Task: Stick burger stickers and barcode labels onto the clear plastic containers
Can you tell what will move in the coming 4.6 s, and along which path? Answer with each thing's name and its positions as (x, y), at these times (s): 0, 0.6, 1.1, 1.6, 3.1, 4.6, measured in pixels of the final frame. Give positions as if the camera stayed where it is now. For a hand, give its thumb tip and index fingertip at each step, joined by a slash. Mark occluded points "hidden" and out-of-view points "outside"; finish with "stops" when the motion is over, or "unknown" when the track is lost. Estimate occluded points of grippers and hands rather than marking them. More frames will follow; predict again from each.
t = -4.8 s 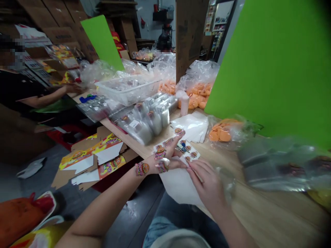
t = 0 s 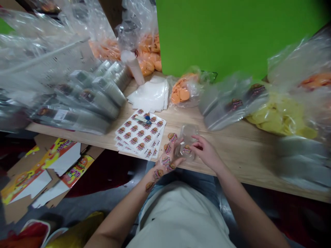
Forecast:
clear plastic clamshell container: hidden hidden hidden hidden (188, 138) (234, 95)
burger sticker: (187, 150) (187, 150) (187, 149) (194, 150) hidden hidden
burger sticker: (172, 166) (172, 166) (172, 166) (172, 166) (186, 145) (237, 101)
left hand: (185, 161)/(181, 139) (183, 158)/(178, 138) (185, 151)/(176, 133) (191, 150)/(176, 126) (184, 153)/(182, 133) (191, 145)/(188, 124)
right hand: (190, 146)/(190, 137) (190, 147)/(190, 137) (190, 154)/(194, 135) (191, 161)/(193, 139) (189, 142)/(188, 130) (238, 112)/(233, 96)

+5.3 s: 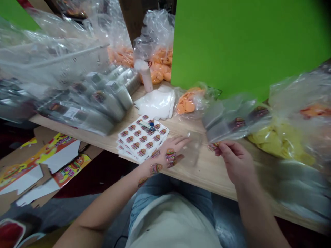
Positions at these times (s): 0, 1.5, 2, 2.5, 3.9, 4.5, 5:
clear plastic clamshell container: (190, 148) (190, 144) (245, 112) hidden hidden hidden hidden
clear plastic clamshell container: hidden hidden (192, 147) (192, 147) (192, 147) (198, 137) (259, 107)
burger sticker: (214, 147) (192, 152) (251, 120) (242, 123) stops
burger sticker: (171, 158) (171, 158) (171, 158) (171, 158) (188, 151) (201, 153) (263, 111)
left hand: (186, 159)/(193, 142) (180, 148)/(177, 137) (198, 150)/(194, 137) (198, 163)/(199, 158) (189, 155)/(187, 140) (198, 152)/(195, 145) (190, 158)/(190, 141)
right hand: (216, 146)/(214, 145) (189, 160)/(193, 141) (246, 133)/(242, 116) (199, 155)/(194, 144) (193, 152)/(198, 138) (206, 159)/(200, 143) (269, 115)/(263, 103)

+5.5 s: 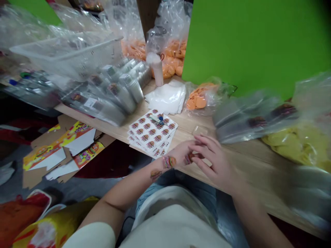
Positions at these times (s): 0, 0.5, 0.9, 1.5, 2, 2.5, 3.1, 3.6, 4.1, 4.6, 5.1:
stack of clear plastic containers: (310, 192) (310, 192) (310, 192) (310, 192) (310, 192) (310, 192) (310, 192) (321, 195) (275, 167) (243, 175) (210, 156)
clear plastic clamshell container: (201, 136) (201, 136) (197, 142) (197, 143) (199, 142) (200, 137) (263, 116) hidden hidden hidden hidden
burger sticker: (188, 158) (188, 161) (205, 149) (195, 149) (195, 147) (203, 151) (259, 122) (255, 122) stops
left hand: (207, 155)/(209, 146) (195, 147)/(193, 127) (189, 151)/(192, 137) (192, 154)/(194, 136) (195, 150)/(194, 135) (202, 151)/(197, 139) (220, 148)/(216, 137) (291, 180)/(273, 170) (268, 174)/(241, 155) (240, 171)/(219, 156) (189, 143)/(184, 133)
right hand: (196, 157)/(191, 147) (192, 160)/(191, 158) (209, 149)/(208, 142) (197, 145)/(195, 138) (203, 146)/(210, 132) (203, 160)/(203, 142) (270, 128)/(257, 113) outside outside/(323, 172) (259, 183)/(248, 174) (248, 166)/(241, 162)

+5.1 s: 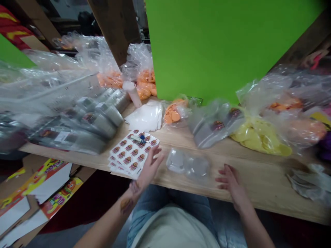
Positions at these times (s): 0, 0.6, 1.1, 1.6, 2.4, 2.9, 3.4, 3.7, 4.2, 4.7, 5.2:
stack of clear plastic containers: (188, 164) (175, 158) (183, 157) (177, 156) stops
clear plastic clamshell container: hidden hidden hidden hidden (181, 157) (181, 157) (181, 157) (181, 154) (218, 120) hidden hidden
burger sticker: hidden hidden hidden hidden (186, 164) (182, 164) (182, 165) (185, 164) (223, 124) (217, 125) (217, 125)
burger sticker: (134, 187) (134, 187) (134, 187) (134, 187) (134, 187) (134, 187) (134, 187) (134, 187) (134, 187) (156, 190) (182, 168)
left hand: (167, 156)/(164, 147) (176, 171)/(168, 157) (176, 158)/(173, 149) (175, 163)/(179, 154) (181, 179)/(178, 154) (179, 172)/(178, 153) (180, 165)/(176, 150) (171, 163)/(171, 154) (188, 162)/(186, 150) (182, 165)/(188, 163) (181, 171)/(180, 154)
right hand: (222, 165)/(220, 163) (184, 155)/(182, 152) (215, 147)/(216, 142) (179, 160)/(173, 150) (189, 159)/(190, 146) (185, 161)/(187, 149) (185, 168)/(194, 146) (183, 173)/(187, 149) (219, 136)/(213, 121) (157, 190)/(151, 185) (184, 167)/(182, 150)

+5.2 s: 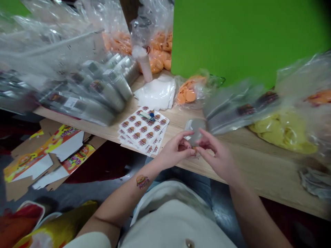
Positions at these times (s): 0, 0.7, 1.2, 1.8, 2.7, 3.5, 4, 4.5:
clear plastic clamshell container: (195, 135) (195, 135) (195, 135) (199, 133) (237, 109) hidden hidden hidden
burger sticker: (194, 151) (194, 146) (193, 143) (209, 144) (244, 112) stops
burger sticker: (143, 182) (143, 182) (143, 182) (143, 182) (143, 182) (153, 177) (199, 141) (196, 142)
left hand: (197, 154)/(195, 136) (187, 147)/(189, 135) (191, 146)/(190, 132) (203, 145)/(199, 140) (196, 132)/(192, 121) (197, 129)/(198, 124) (195, 153)/(198, 132) (195, 152)/(196, 129)
right hand: (198, 150)/(198, 133) (196, 142)/(194, 130) (197, 142)/(202, 125) (206, 155)/(206, 135) (239, 129)/(248, 106) (165, 170)/(158, 171) (203, 137)/(207, 123) (200, 139)/(203, 125)

